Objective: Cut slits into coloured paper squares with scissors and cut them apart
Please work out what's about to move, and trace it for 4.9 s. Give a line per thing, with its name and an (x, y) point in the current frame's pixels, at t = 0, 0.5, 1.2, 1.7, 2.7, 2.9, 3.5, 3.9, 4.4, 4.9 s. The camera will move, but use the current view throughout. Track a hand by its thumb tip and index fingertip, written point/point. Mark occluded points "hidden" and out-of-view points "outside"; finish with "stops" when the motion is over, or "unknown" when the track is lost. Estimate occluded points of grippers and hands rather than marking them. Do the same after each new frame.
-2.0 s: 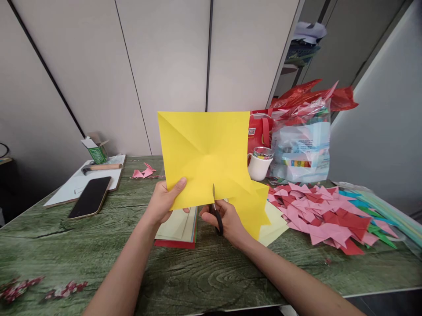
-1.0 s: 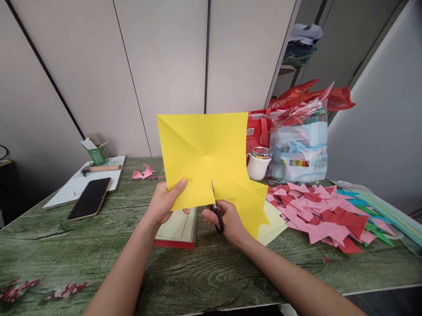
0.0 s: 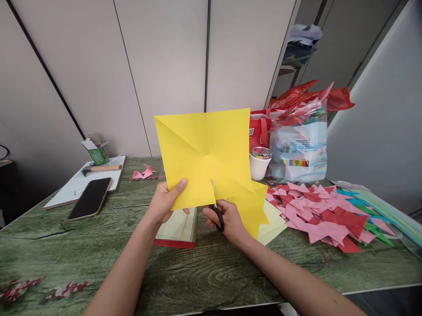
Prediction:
creased yellow paper square: (205, 157) (196, 163) (187, 164) (189, 166) (197, 172) (195, 169) (186, 164) (191, 167) (201, 187) (196, 168)
black-handled scissors: (216, 207) (212, 209) (216, 210) (213, 213) (214, 212) (214, 214) (228, 199) (233, 203) (236, 196) (220, 205)
left hand: (188, 183)/(194, 182) (179, 180)/(181, 170) (170, 175)/(170, 169) (171, 176)/(171, 171) (179, 180)/(180, 177) (177, 178)/(176, 177) (171, 175)/(168, 170) (177, 178)/(175, 174) (186, 185)/(186, 177) (180, 179)/(180, 175)
right hand: (203, 211)/(208, 214) (200, 216)/(206, 216) (212, 216)/(204, 207) (208, 225)/(197, 201) (204, 221)/(199, 213) (203, 223)/(200, 218) (214, 203)/(221, 187) (218, 201)/(222, 197) (225, 188)/(229, 189) (211, 205)/(210, 196)

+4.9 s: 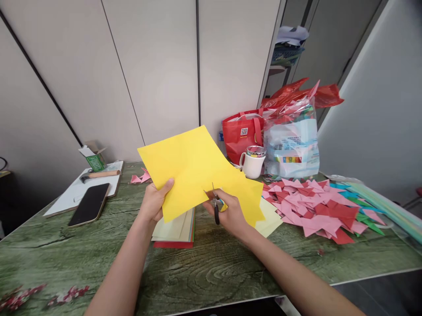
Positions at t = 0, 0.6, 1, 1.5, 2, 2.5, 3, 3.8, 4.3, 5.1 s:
creased yellow paper square: (191, 169) (176, 159) (184, 161) (188, 164) (193, 166) stops
black-handled scissors: (216, 205) (210, 212) (210, 210) (214, 210) (215, 210) (214, 209) (212, 207) stops
left hand: (176, 181)/(176, 177) (166, 176)/(163, 169) (170, 178)/(169, 171) (173, 181)/(172, 175) (175, 182)/(175, 176) (177, 183)/(176, 176) (175, 183)/(174, 176) stops
right hand: (207, 205)/(206, 196) (200, 225)/(197, 214) (200, 225)/(197, 214) (201, 220)/(197, 215) (202, 221)/(197, 197) (203, 221)/(199, 193) (201, 214)/(199, 204) (199, 216)/(201, 215) (198, 216)/(204, 219) (200, 215)/(205, 220)

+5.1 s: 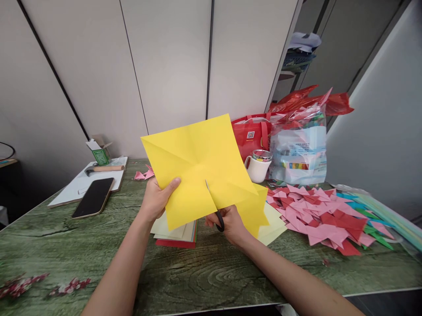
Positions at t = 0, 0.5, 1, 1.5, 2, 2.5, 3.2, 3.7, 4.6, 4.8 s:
creased yellow paper square: (199, 167) (199, 166) (201, 169) (201, 171) (201, 171) (201, 170) (185, 164) (192, 166) (201, 176) (199, 174)
left hand: (180, 181)/(180, 174) (180, 181)/(181, 174) (183, 183)/(183, 176) (182, 183)/(183, 176) (183, 183)/(183, 176) (183, 183)/(184, 176) (174, 175)/(172, 172) (175, 177)/(175, 174) (185, 181)/(184, 179) (182, 180)/(180, 179)
right hand: (206, 215)/(210, 220) (206, 215)/(211, 221) (206, 214)/(206, 198) (207, 214)/(210, 215) (206, 214)/(210, 213) (208, 215)/(211, 214) (208, 222)/(205, 213) (212, 214)/(202, 193) (207, 211)/(203, 195) (205, 217)/(203, 204)

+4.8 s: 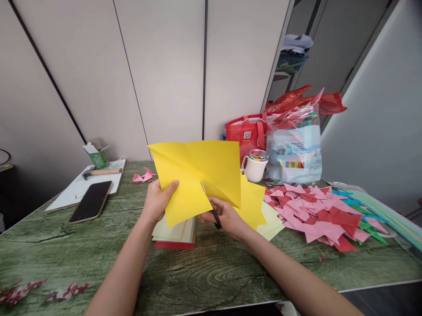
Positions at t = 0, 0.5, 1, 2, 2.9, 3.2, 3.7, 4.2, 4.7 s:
creased yellow paper square: (196, 176) (193, 176) (198, 188) (195, 181) (195, 182) (198, 183) stops
black-handled scissors: (213, 208) (241, 183) (239, 185) (252, 184) (211, 219) (212, 213) (215, 210) stops
left hand: (179, 182)/(177, 180) (178, 184)/(177, 180) (175, 180)/(182, 181) (178, 184)/(181, 179) (179, 183)/(182, 179) (181, 185)/(184, 183) (185, 188)/(187, 183) stops
right hand: (203, 218)/(200, 205) (232, 185)/(238, 177) (231, 183)/(234, 179) (239, 183)/(249, 173) (202, 233)/(192, 211) (202, 228)/(195, 206) (202, 219)/(200, 203) stops

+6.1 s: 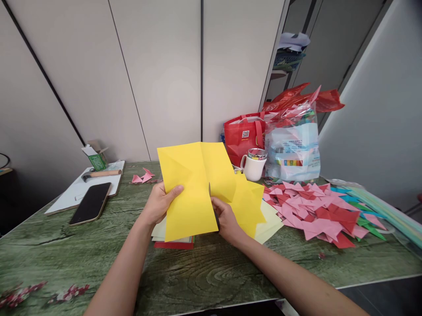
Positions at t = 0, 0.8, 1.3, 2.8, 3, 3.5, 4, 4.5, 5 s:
left hand: (184, 188)/(186, 182) (185, 189)/(187, 184) (186, 190)/(188, 186) (188, 192)/(191, 189) (189, 193)/(192, 190) (188, 192)/(191, 188) stops
right hand: (200, 220)/(199, 204) (201, 217)/(201, 203) (202, 215)/(203, 200) (203, 211)/(203, 200) stops

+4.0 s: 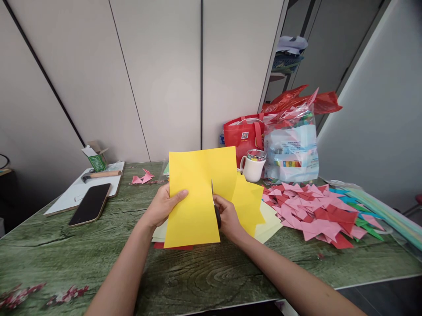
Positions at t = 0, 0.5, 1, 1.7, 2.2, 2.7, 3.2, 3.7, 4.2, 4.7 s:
creased yellow paper square: (202, 190) (202, 190) (201, 191) (197, 198) (197, 198) (196, 198) (196, 198) (195, 199) (196, 199) (198, 204)

